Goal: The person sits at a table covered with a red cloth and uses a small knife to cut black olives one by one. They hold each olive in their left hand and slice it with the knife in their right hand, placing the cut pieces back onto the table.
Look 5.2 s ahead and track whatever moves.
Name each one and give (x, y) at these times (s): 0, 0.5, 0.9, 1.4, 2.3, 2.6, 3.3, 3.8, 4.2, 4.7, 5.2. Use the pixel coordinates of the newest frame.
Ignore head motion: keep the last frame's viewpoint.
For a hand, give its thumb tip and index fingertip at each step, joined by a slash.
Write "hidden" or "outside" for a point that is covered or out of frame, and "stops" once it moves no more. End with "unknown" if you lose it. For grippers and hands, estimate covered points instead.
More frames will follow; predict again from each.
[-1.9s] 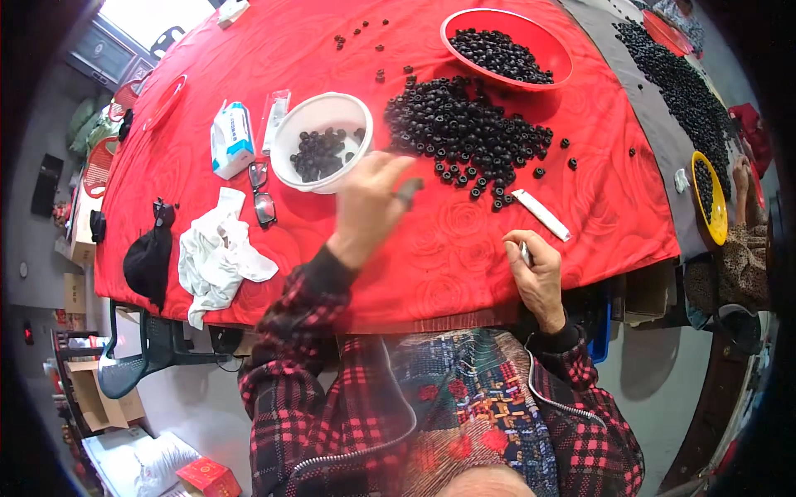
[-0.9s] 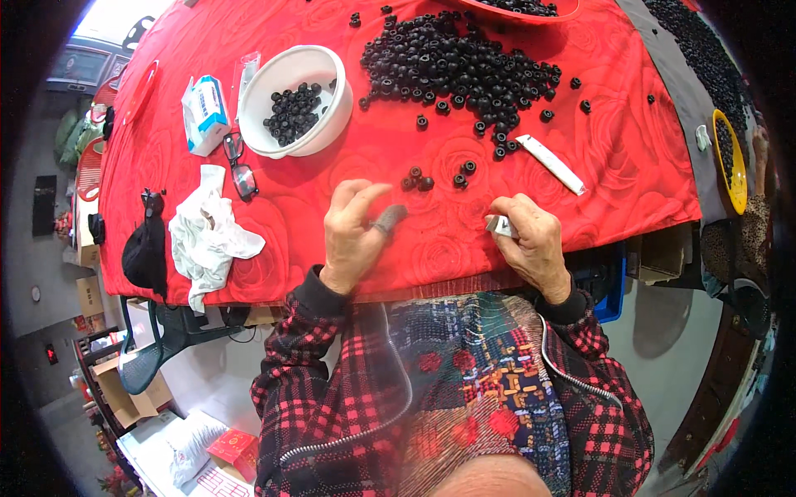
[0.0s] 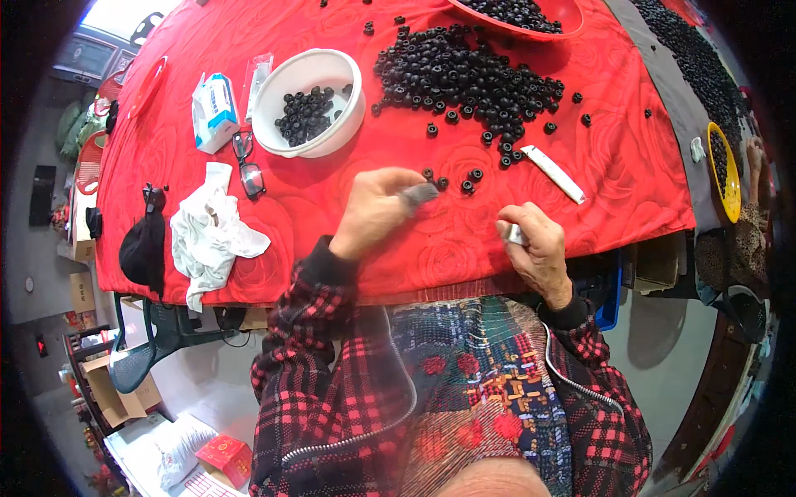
small metal knife: (515, 235) (497, 274) (504, 292) (497, 303) (501, 327) (511, 266) (484, 269) stops
black olive: (439, 223) (470, 264) (470, 283) (469, 288) (473, 285) (470, 278) (473, 281) (475, 281) (474, 279) stops
left hand: (427, 190)/(427, 184) (453, 256)/(469, 265) (448, 271)/(466, 282) (452, 282)/(464, 295) (462, 303)/(477, 285) (458, 283)/(474, 273) (463, 290)/(477, 272) (462, 287)/(477, 273) (459, 287)/(475, 273) stops
right hand: (502, 231)/(505, 215) (464, 278)/(465, 255) (467, 298)/(471, 275) (460, 301)/(465, 278) (469, 299)/(479, 280) (503, 275)/(497, 256) (492, 272)/(486, 266) (492, 273)/(488, 266) (491, 274)/(487, 267) (488, 272)/(486, 263) (488, 270)/(485, 260)

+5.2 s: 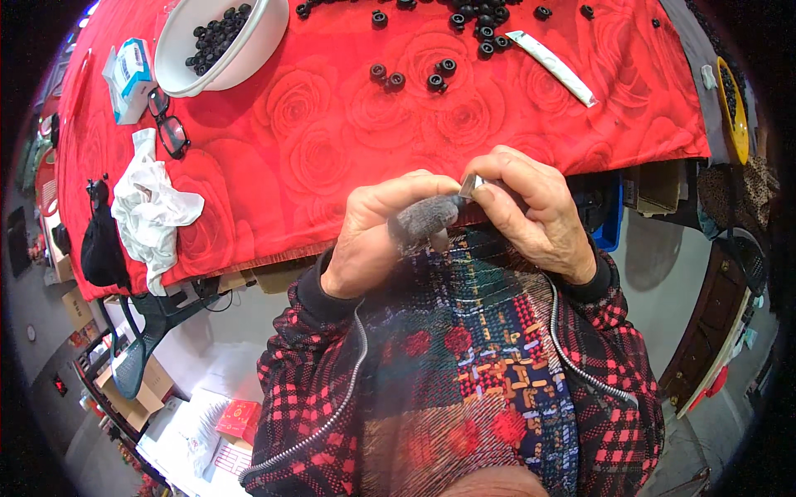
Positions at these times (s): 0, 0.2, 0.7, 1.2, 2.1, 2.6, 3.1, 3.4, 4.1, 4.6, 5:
small metal knife: (471, 186) (471, 186) (470, 180) (468, 169) (484, 187) (469, 193) (480, 183) (469, 180) (472, 185) (472, 180) (473, 177)
black olive: (458, 200) (457, 198) (456, 193) (456, 184) (445, 157) (449, 174) (453, 195) (454, 198) (461, 201) (462, 199) (462, 194)
left hand: (439, 210)/(460, 192) (438, 208)/(459, 191) (442, 206)/(458, 186) (440, 194)/(457, 178) (428, 161)/(449, 154) (432, 171)/(457, 164) (433, 198)/(457, 186) (431, 203)/(458, 192) (441, 203)/(465, 196) (446, 195)/(470, 194) (442, 193)/(466, 186)
right hand: (481, 192)/(475, 178) (480, 191)/(472, 178) (479, 187)/(473, 176) (478, 175)/(471, 166) (491, 190)/(479, 184) (463, 211)/(455, 152) (483, 202)/(476, 158) (477, 193)/(469, 164) (480, 197)/(472, 171) (480, 188)/(467, 163) (481, 190)/(472, 164)

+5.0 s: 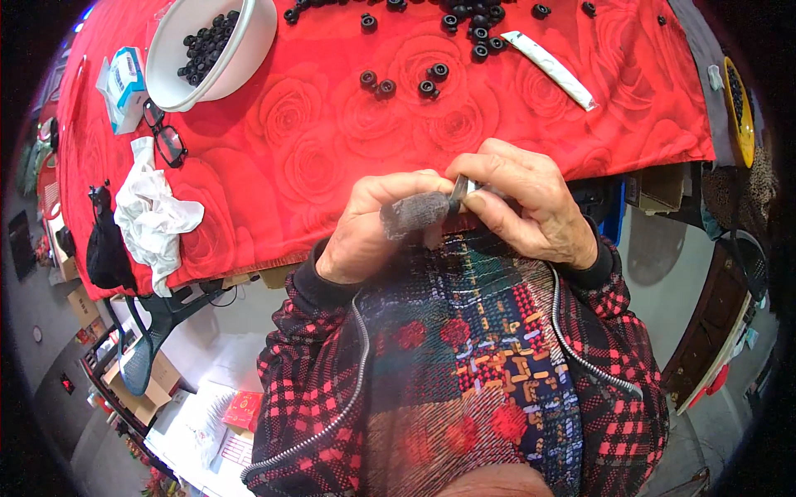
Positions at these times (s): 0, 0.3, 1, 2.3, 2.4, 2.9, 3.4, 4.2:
small metal knife: (464, 189) (466, 188) (466, 216) (497, 261) (494, 271) (509, 223) (466, 194) (464, 183)
black olive: (453, 205) (454, 203) (444, 194) (449, 235) (452, 243) (452, 213) (449, 210) (447, 201)
left hand: (432, 206)/(458, 196) (436, 202)/(457, 196) (434, 204)/(447, 186) (434, 233)/(448, 211) (440, 243)/(455, 228) (440, 229)/(459, 208) (429, 222)/(452, 196) (424, 198)/(449, 189)
right hand: (472, 201)/(463, 176) (474, 199)/(465, 175) (463, 218)/(446, 174) (451, 251)/(446, 224) (455, 259)/(445, 231) (501, 239)/(490, 190) (478, 200)/(470, 179) (476, 190)/(465, 174)

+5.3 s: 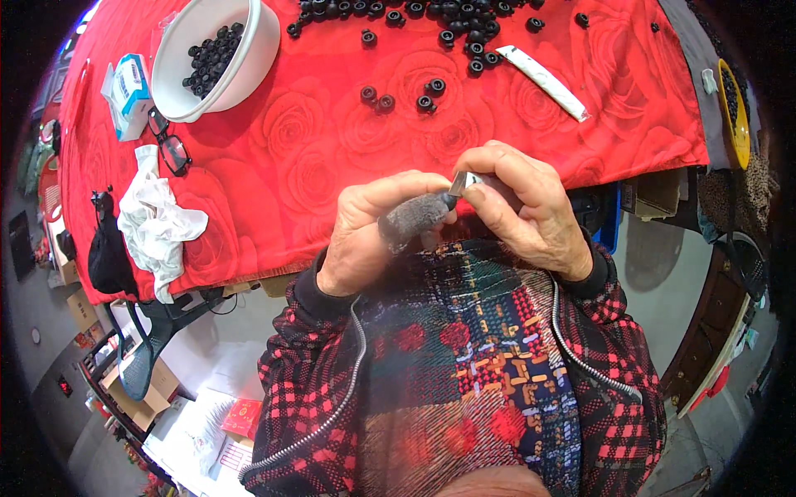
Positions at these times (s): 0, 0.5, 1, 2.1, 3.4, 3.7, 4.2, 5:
small metal knife: (464, 184) (463, 184) (463, 185) (466, 194) (505, 226) (463, 195) (465, 187) (466, 181)
left hand: (431, 206)/(450, 188) (427, 203)/(451, 190) (427, 205)/(454, 190) (426, 201)/(448, 187) (406, 211)/(437, 176) (404, 228)/(440, 189) (417, 216)/(446, 182) (428, 206)/(453, 180)
right hand: (472, 194)/(466, 172) (472, 194)/(467, 175) (472, 192)/(463, 178) (475, 203)/(465, 184) (493, 233)/(477, 199) (478, 204)/(466, 181) (474, 200)/(468, 179) (479, 194)/(471, 176)

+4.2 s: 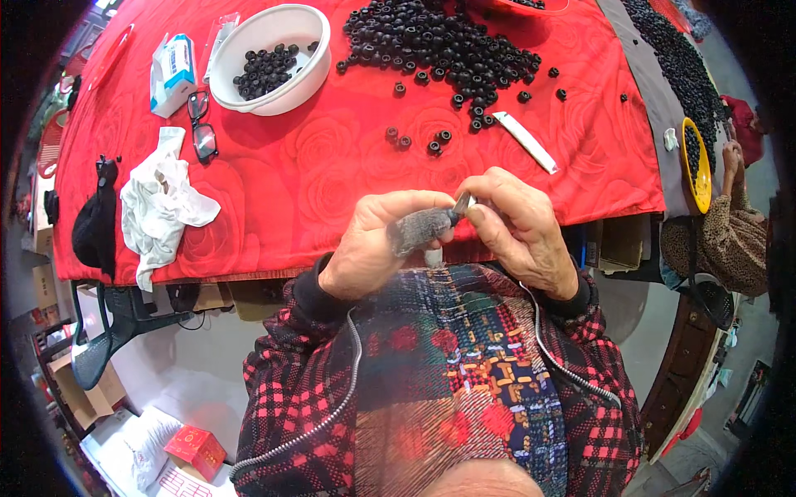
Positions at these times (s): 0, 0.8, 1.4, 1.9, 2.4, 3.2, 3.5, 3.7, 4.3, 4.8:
small metal knife: (465, 203) (465, 201) (453, 214) (467, 211) (491, 183) (488, 188) (474, 203) (478, 209) (500, 232) (465, 194)
black olive: (451, 216) (454, 214) (437, 187) (423, 175) hidden hidden hidden hidden hidden hidden
black olive: (403, 142) (403, 142) (403, 142) (403, 142) (403, 142) (413, 161) (436, 196) (439, 203) (445, 203) (447, 204)
left hand: (427, 220)/(449, 202) (434, 216)/(453, 203) (412, 179)/(436, 188) (396, 170)/(416, 166) (342, 104)/(330, 87) (406, 159)/(422, 156) (416, 185)/(437, 185) (423, 201)/(440, 197) (430, 208)/(450, 195) (431, 210)/(449, 193)
right hand: (471, 212)/(467, 197) (473, 211)/(469, 197) (452, 222)/(450, 173) (455, 218)/(447, 168) (477, 189)/(480, 167) (463, 196)/(463, 166) (446, 211)/(442, 182) (448, 216)/(443, 188) (470, 231)/(472, 194) (471, 201)/(466, 188)

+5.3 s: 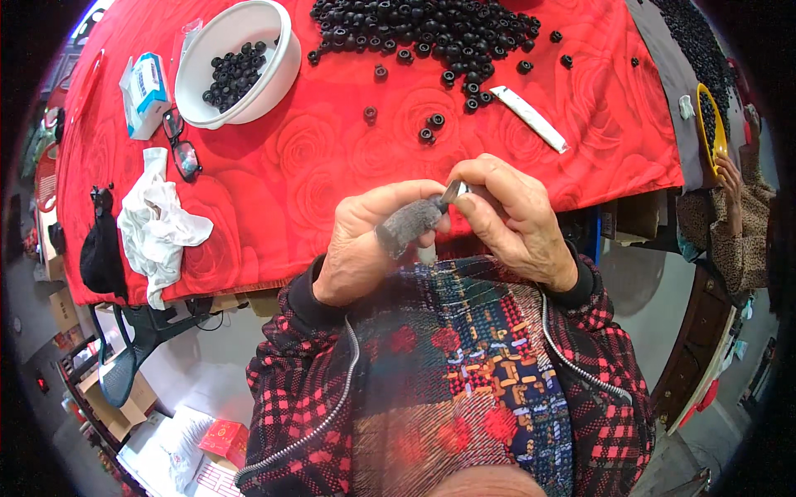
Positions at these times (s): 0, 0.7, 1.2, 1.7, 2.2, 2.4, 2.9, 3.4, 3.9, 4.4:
small metal knife: (455, 191) (454, 185) (442, 216) (461, 216) (499, 208) (473, 200) (476, 258) (472, 213) (448, 202) (447, 201)
black olive: (440, 204) (440, 198) (421, 181) (431, 196) (430, 198) (426, 200) (434, 240) (424, 215) (433, 217) (433, 215)
left hand: (418, 214)/(440, 187) (416, 207)/(437, 182) (404, 189)/(424, 174) (417, 200)/(435, 195) (422, 220)/(424, 187) (417, 216)/(415, 179) (415, 230)/(437, 226) (407, 227)/(428, 205) (411, 223)/(428, 200) (409, 220)/(429, 199)
right hand: (461, 201)/(459, 185) (459, 192)/(457, 177) (449, 226)/(443, 217) (443, 213)/(435, 180) (445, 215)/(451, 189) (425, 215)/(435, 189) (431, 256)/(427, 225) (466, 236)/(458, 205) (461, 209)/(455, 191) (460, 207)/(453, 191)

